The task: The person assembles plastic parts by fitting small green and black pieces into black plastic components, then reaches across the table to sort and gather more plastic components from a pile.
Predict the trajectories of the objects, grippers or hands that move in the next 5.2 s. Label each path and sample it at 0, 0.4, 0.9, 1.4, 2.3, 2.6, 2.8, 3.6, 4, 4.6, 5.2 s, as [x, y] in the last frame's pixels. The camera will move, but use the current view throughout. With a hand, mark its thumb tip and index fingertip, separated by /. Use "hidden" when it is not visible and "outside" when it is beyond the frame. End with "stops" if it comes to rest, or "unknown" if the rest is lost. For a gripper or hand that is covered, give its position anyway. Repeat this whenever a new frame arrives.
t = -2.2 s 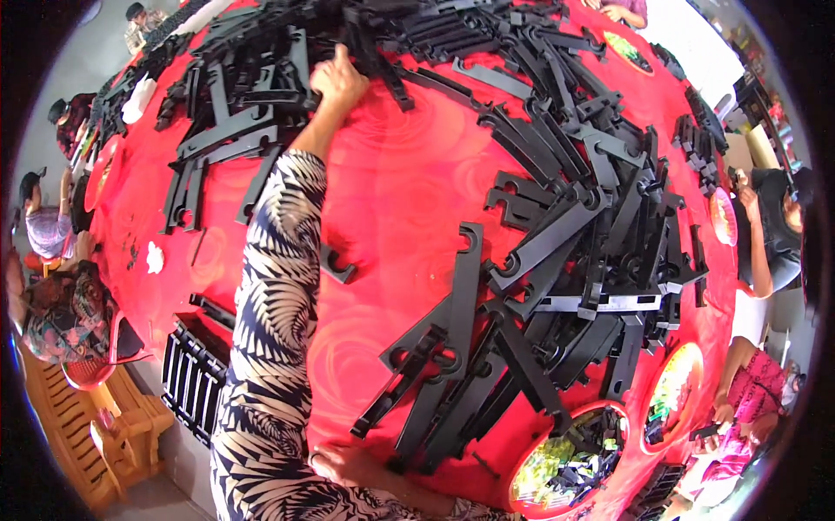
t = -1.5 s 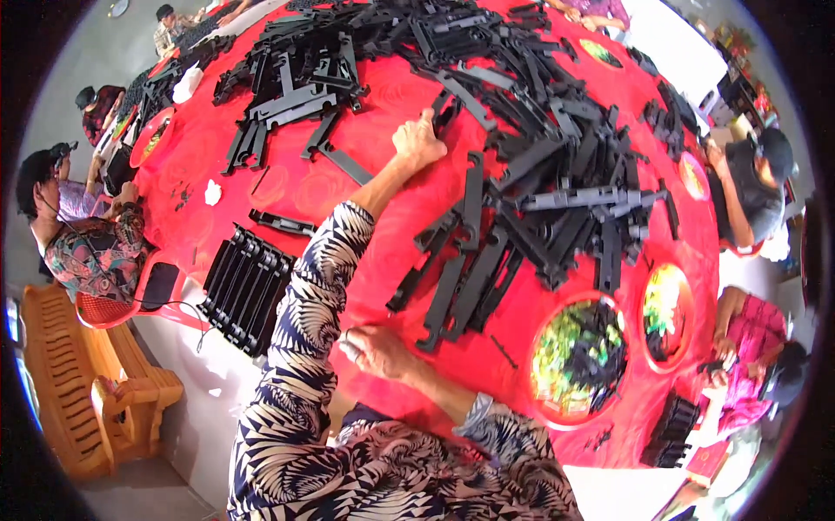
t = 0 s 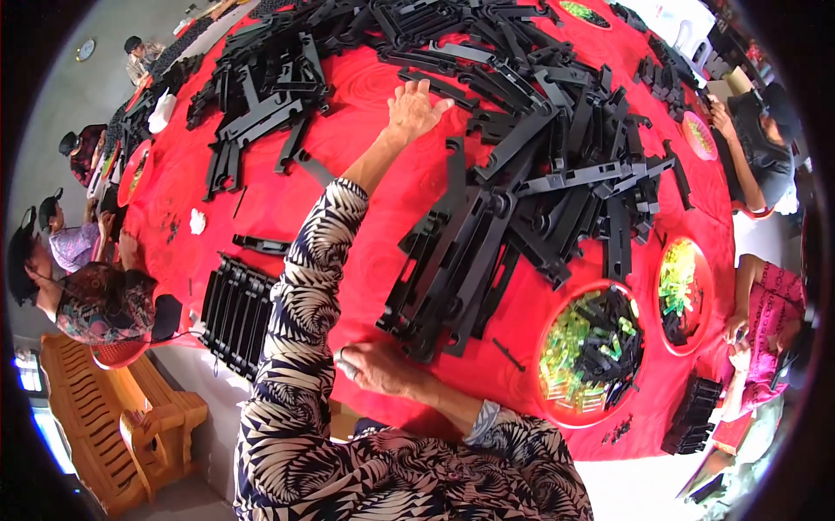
long black plastic bracket: [407, 94] [432, 91] [420, 96] [395, 125] [362, 174] stops
long black plastic bracket: [437, 86] [437, 86] [400, 64] [385, 79] [380, 219] stops
long black plastic bracket: hidden hidden hidden hidden [370, 63] [368, 54] [370, 56] [399, 64] [418, 65] [416, 70] [416, 83]
long black plastic bracket: hidden hidden hidden hidden [404, 74] [404, 74] [404, 74] [411, 101] [426, 72] [426, 72] [429, 83]
left hand: [450, 105]/[425, 86] [479, 70]/[457, 56] [459, 82]/[437, 68] [413, 118]/[405, 102] [381, 92]/[366, 80] [412, 70]/[387, 60] [414, 69]/[388, 61] [428, 73]/[385, 60] [427, 92]/[424, 66] [445, 105]/[428, 87] [457, 125]/[440, 108]
right hand: [343, 365]/[340, 360] [349, 390]/[356, 390] [343, 373]/[343, 379] [341, 372]/[338, 367] [350, 371]/[333, 358] [347, 376]/[349, 368] [345, 380]/[349, 373] [345, 388]/[347, 380] [345, 384]/[348, 380] [379, 325]/[384, 321] [341, 369]/[345, 362]

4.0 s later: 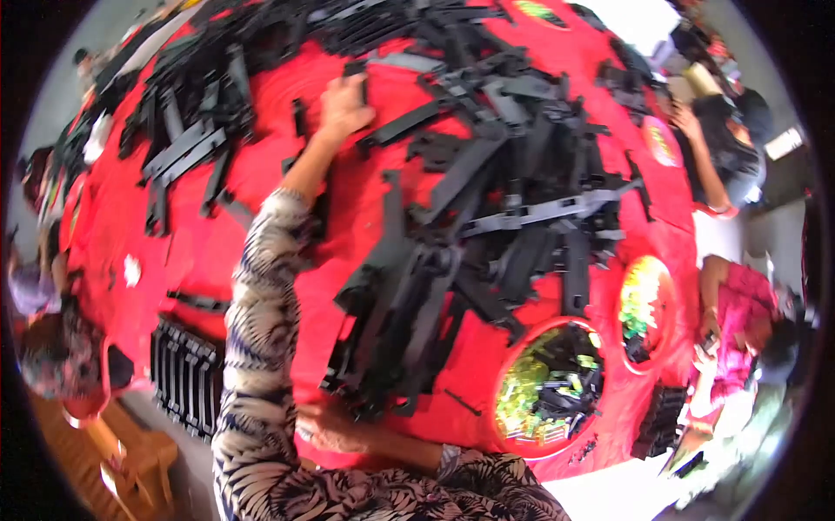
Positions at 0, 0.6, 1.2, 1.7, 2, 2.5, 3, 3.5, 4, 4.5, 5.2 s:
long black plastic bracket: [352, 78] [349, 87] [348, 104] [331, 120] [351, 123] [352, 153] [369, 196] [353, 224] [353, 224] [353, 224] hidden
long black plastic bracket: [361, 86] [360, 88] [363, 103] [350, 116] [368, 122] [364, 155] [379, 193] hidden hidden hidden hidden
long black plastic bracket: [403, 124] [403, 124] [403, 124] [399, 128] [396, 131] [390, 137] [380, 132] stops
flat black hooked bracket: [239, 210] [239, 210] [239, 210] [239, 210] [239, 210] [239, 210] [239, 210] [247, 234] [271, 155] [301, 134] [376, 191]
narrow black plastic bracket: [299, 117] [299, 117] [299, 117] [299, 117] [299, 117] [299, 117] [299, 117] [299, 117] [299, 117] [313, 121] [389, 178]
left hand: [362, 107]/[360, 77] [382, 125]/[363, 103] [395, 147]/[376, 128] [355, 149]/[327, 115] [359, 145]/[330, 117] [369, 153]/[358, 152] [382, 210]/[353, 192] [269, 182]/[233, 171] [290, 140]/[274, 119] [321, 142]/[298, 117] [402, 212]/[387, 180]
right hand: [303, 434]/[304, 430] [326, 374]/[331, 369] [295, 424]/[299, 417] [293, 424]/[295, 419] [297, 424]/[294, 418] [300, 413]/[299, 408] [299, 410]/[295, 406] [299, 413]/[294, 410] [304, 420]/[290, 414] [312, 422]/[292, 413] [310, 435]/[299, 424]

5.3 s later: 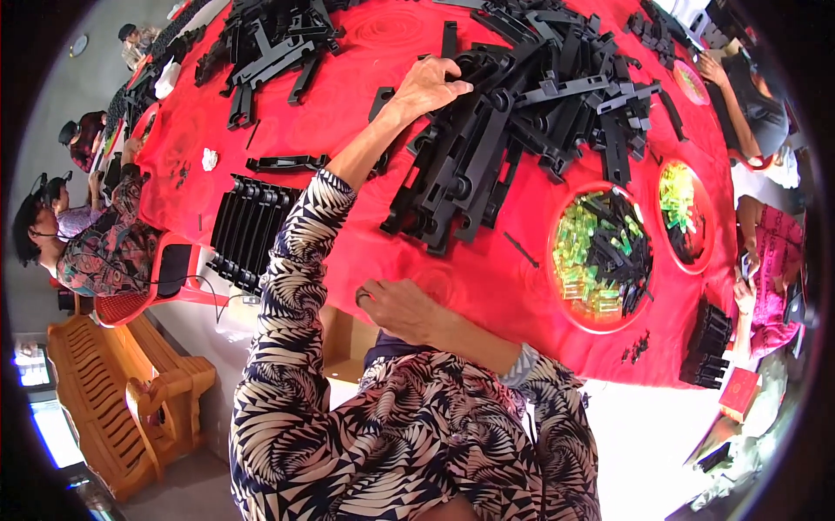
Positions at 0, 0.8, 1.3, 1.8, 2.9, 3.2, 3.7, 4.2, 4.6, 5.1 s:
long black plastic bracket: [380, 120] [380, 120] [381, 133] [383, 128] [382, 322] [413, 330] [447, 404] [460, 376] [458, 371] [458, 368]
flat black hooked bracket: [459, 76] [441, 79] hidden hidden hidden hidden hidden hidden hidden hidden
left hand: [468, 89]/[456, 74] [363, 123]/[347, 136] [372, 139]/[352, 136] [385, 132]/[360, 120] [387, 297]/[426, 264] [437, 346]/[433, 309] [445, 375]/[455, 352] [451, 366]/[462, 356] [445, 355]/[460, 355] [446, 360]/[461, 358]
right hand: [374, 310]/[366, 295] [462, 336]/[465, 327] [467, 331]/[470, 325] [475, 321]/[475, 312] [483, 316]/[482, 304] [484, 349]/[480, 327] [500, 340]/[491, 323] [539, 301]/[551, 288] [572, 258]/[564, 244] [580, 281]/[588, 259]

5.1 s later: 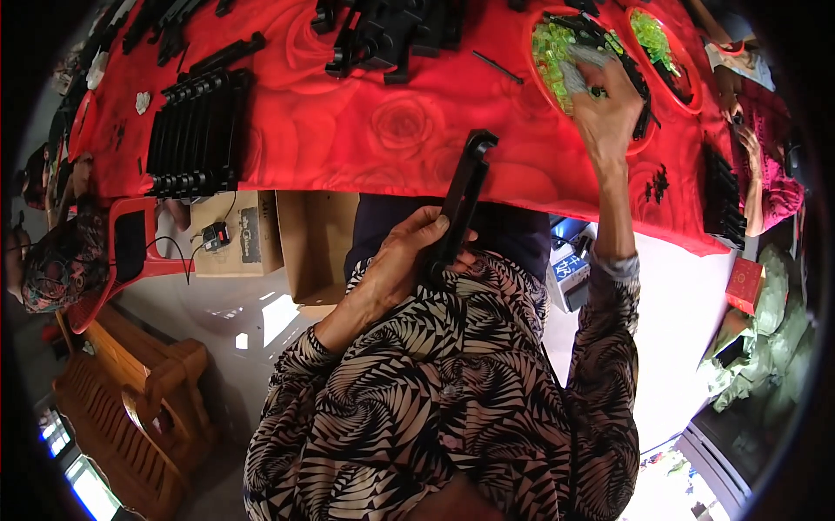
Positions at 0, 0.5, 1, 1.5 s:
long black plastic bracket: [461, 206] [465, 189] stops
small green plastic piece: [594, 90] [470, 201] hidden hidden
left hand: [442, 214]/[460, 214] [441, 203]/[457, 199] stops
right hand: [581, 88]/[582, 59] [487, 196]/[490, 178] [488, 217]/[482, 187] [484, 221]/[480, 194]

